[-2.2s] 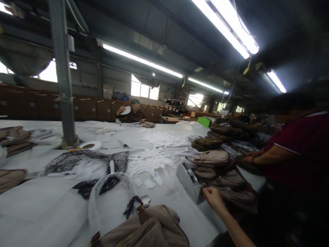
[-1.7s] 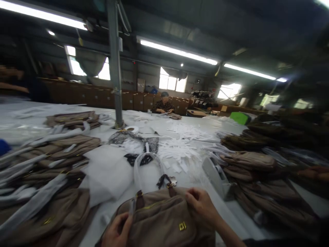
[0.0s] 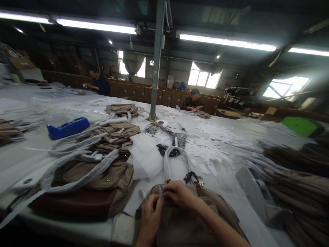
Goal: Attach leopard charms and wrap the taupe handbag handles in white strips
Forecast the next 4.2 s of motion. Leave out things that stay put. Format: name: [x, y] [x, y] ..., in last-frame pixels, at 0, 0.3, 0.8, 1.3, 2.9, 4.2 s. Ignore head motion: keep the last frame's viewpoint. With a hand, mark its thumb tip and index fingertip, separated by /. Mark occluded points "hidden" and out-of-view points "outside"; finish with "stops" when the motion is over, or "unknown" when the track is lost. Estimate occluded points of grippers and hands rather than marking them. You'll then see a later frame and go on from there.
taupe handbag with white-wrapped handles: [184, 218] [184, 218] [184, 218] [184, 218] [187, 226] [189, 213]
leopard charm with braided cord: [194, 179] [194, 179] [194, 179] [194, 179] [194, 179] [216, 189]
small white wrapping strip: [161, 193] [161, 193] [162, 194] [168, 199] [164, 197] hidden
left hand: [161, 198]/[163, 202] [161, 198]/[162, 201] [160, 202]/[163, 203] [162, 200]/[161, 194] [164, 203]/[162, 191] [164, 189]/[161, 184]
right hand: [168, 192]/[165, 195] [172, 199]/[168, 191] [164, 200]/[161, 200] [165, 199]/[164, 202] [224, 215]/[223, 204] [212, 193]/[208, 192]

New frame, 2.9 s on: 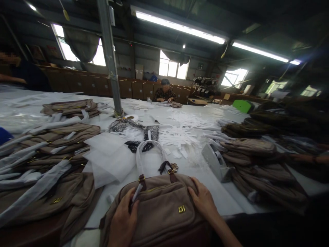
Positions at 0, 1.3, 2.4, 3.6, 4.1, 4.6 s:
taupe handbag with white-wrapped handles: [158, 211] [158, 199] [147, 203] [158, 194] stops
leopard charm with braided cord: [169, 168] [183, 169] [174, 191] [174, 193] [175, 189] [177, 185]
small white wrapping strip: [137, 193] hidden [131, 189] stops
left hand: [135, 200]/[133, 189] [132, 187]/[130, 182] [175, 193]/[178, 185] [166, 185]/[171, 187] unknown
right hand: [191, 188]/[191, 179] [179, 174]/[177, 174] [172, 178]/[170, 186] [178, 210]/[178, 213] [206, 171]/[204, 174] [207, 188]/[207, 194]

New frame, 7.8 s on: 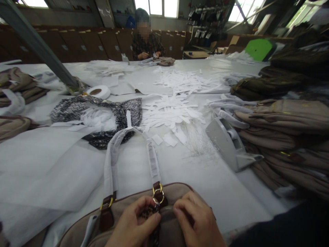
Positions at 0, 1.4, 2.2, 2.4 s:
leopard charm with braided cord: [152, 218] [152, 211] [156, 212] [155, 218]
left hand: [164, 212]/[158, 209] [163, 213]/[159, 206] [160, 206]/[159, 204] [155, 200]/[156, 205]
right hand: [180, 210]/[176, 215] [170, 203]/[167, 210] [167, 201]/[163, 206] [166, 199]/[162, 206]

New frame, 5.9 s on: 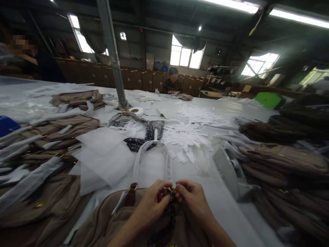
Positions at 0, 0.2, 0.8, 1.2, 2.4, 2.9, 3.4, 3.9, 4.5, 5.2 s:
leopard charm with braided cord: [171, 197] [170, 200] [169, 199] [171, 195] [180, 200] [180, 197] [176, 198] [178, 200] [176, 203] [173, 204]
left hand: [168, 193]/[173, 187] [169, 191]/[174, 194] [168, 187]/[170, 193] [168, 186]/[170, 195] [170, 187]/[175, 190] [170, 186]/[173, 187] [168, 186]/[170, 188] [167, 179]/[167, 187] [165, 188]/[169, 188] [165, 187]/[171, 187]
right hand: [176, 185]/[174, 186] [180, 176]/[176, 177] [185, 190]/[182, 190] [182, 177]/[176, 173] [184, 182]/[181, 184] [188, 189]/[182, 189] [179, 186]/[175, 191] [172, 184]/[170, 186] [176, 186]/[173, 190] [175, 186]/[174, 190]

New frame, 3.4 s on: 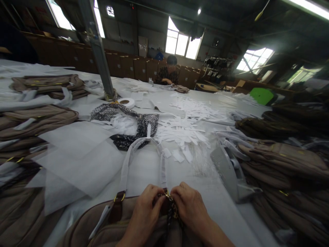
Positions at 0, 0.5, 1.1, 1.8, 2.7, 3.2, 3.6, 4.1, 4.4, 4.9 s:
leopard charm with braided cord: [173, 208] [175, 214] [172, 214] [169, 216] [174, 213] [171, 210] [171, 207] [169, 200] [168, 202] [168, 206]
left hand: [163, 195]/[166, 196] [162, 187]/[162, 196] [159, 196]/[164, 195] [159, 196]/[166, 194] [159, 190]/[163, 194] [159, 195]/[165, 200] [158, 189]/[160, 194] [172, 179]/[171, 186] unknown
right hand: [176, 193]/[172, 199] [168, 193]/[165, 195] [173, 193]/[169, 198] [172, 193]/[170, 197] [167, 190]/[167, 185] [170, 188]/[169, 195] [172, 187]/[169, 190] [169, 174]/[165, 182] unknown

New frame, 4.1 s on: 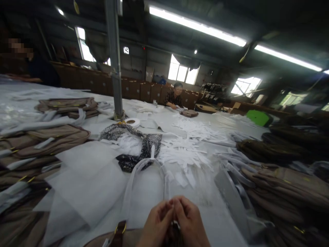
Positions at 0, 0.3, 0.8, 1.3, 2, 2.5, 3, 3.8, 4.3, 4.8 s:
taupe handbag with white-wrapped handles: [135, 239] [135, 239] [135, 239] [135, 239] [135, 239] [135, 239] [135, 239] [135, 239] [135, 239] outside
leopard charm with braided cord: [174, 230] [173, 233] [173, 237] [170, 237] [164, 244] [165, 243] [166, 242] [165, 236] outside outside

